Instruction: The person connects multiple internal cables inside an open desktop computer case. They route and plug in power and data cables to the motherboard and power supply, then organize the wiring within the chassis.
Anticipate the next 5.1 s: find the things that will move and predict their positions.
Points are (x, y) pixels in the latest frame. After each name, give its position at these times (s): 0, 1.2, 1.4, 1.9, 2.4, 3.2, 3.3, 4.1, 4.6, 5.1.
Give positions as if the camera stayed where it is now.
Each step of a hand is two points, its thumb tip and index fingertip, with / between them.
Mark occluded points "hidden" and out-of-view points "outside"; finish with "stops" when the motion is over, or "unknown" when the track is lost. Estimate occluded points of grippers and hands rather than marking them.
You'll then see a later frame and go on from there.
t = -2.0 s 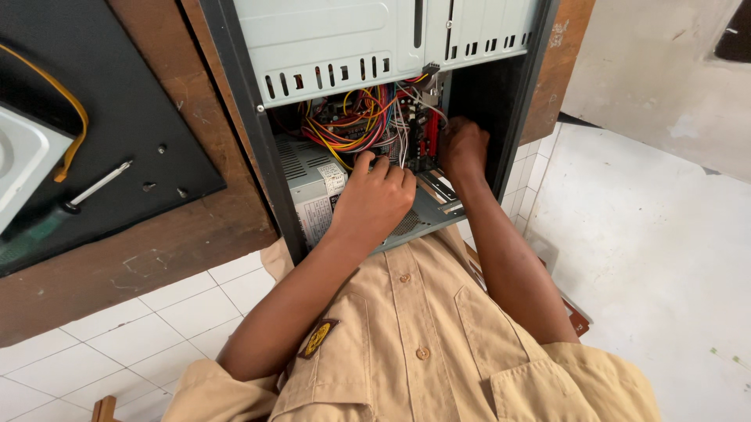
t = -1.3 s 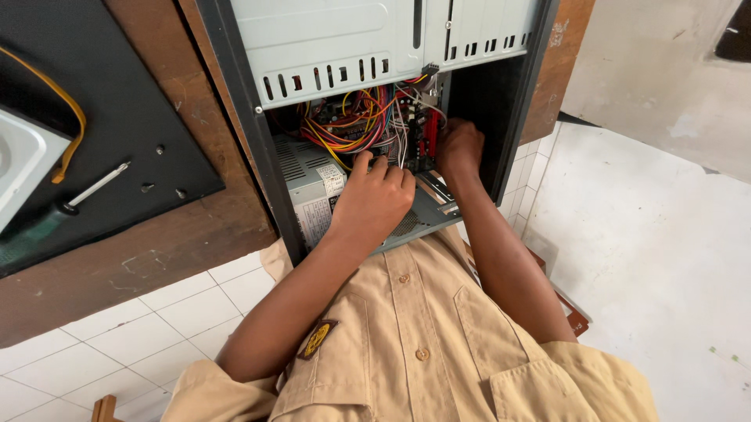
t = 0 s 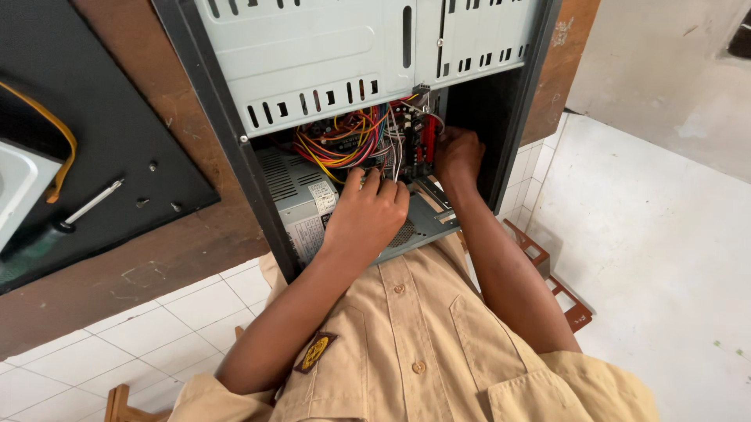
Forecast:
bunch of thin white front-panel wires: (395, 162) (420, 194) (424, 196) (422, 181) (416, 176) (419, 188) (416, 188) (431, 206) (432, 211) (424, 186)
left hand: (393, 193)/(396, 187) (423, 205)/(435, 187) (422, 202)/(431, 193) (413, 200)/(423, 190) (421, 200)/(412, 183) (419, 205)/(412, 193) (418, 204)/(411, 193) (440, 227)/(434, 214) (426, 223)/(425, 218) (423, 206)/(424, 202)
right hand: (445, 139)/(438, 135) (437, 214)/(423, 199) (441, 202)/(424, 191) (435, 184)/(428, 175) (426, 181)/(419, 178) (427, 187)/(420, 193) (424, 185)/(418, 193) (432, 198)/(429, 210) (462, 199)/(452, 194) (429, 193)/(421, 186)

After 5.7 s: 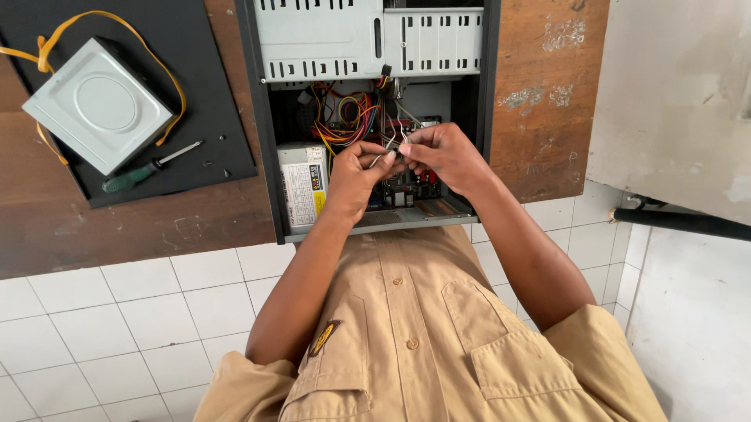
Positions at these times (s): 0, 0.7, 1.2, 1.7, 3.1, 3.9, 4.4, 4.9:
left hand: (395, 154)/(388, 151) (402, 156)/(393, 147) (407, 158)/(398, 148) (405, 153)/(399, 147) (405, 156)/(399, 149) (406, 159)/(399, 151) (405, 160)/(403, 157) (409, 156)/(397, 149)

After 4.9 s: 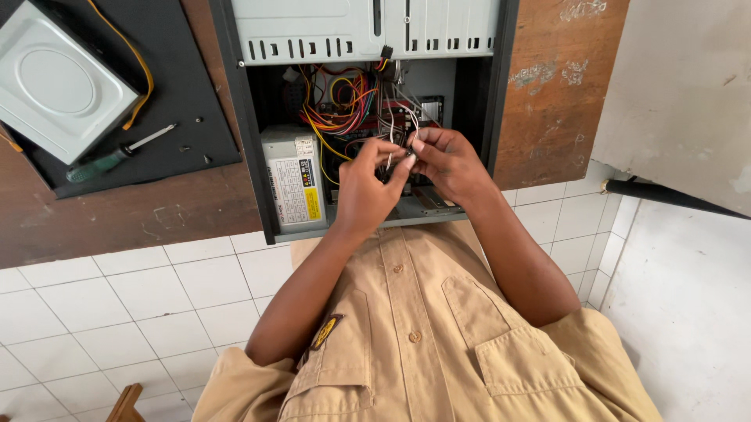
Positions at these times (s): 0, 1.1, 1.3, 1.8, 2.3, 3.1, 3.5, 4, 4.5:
bunch of thin white front-panel wires: (402, 141) (403, 137) (402, 137) (400, 139) (398, 141) (396, 132) (392, 125) (377, 139) (373, 122)
left hand: (412, 156)/(399, 147) (406, 146)/(397, 143) (403, 146)/(396, 144) (399, 149)/(395, 143) (401, 159)/(399, 149) (405, 155)/(395, 149) (399, 146)/(389, 112) (386, 146)/(391, 145) (365, 145)/(370, 149)
right hand: (414, 143)/(408, 143) (409, 140)/(403, 145) (411, 140)/(406, 146) (411, 140)/(405, 146) (406, 142)/(403, 149) (418, 130)/(413, 114) (410, 137)/(400, 136) (427, 139)/(438, 140) (444, 122)/(449, 119)

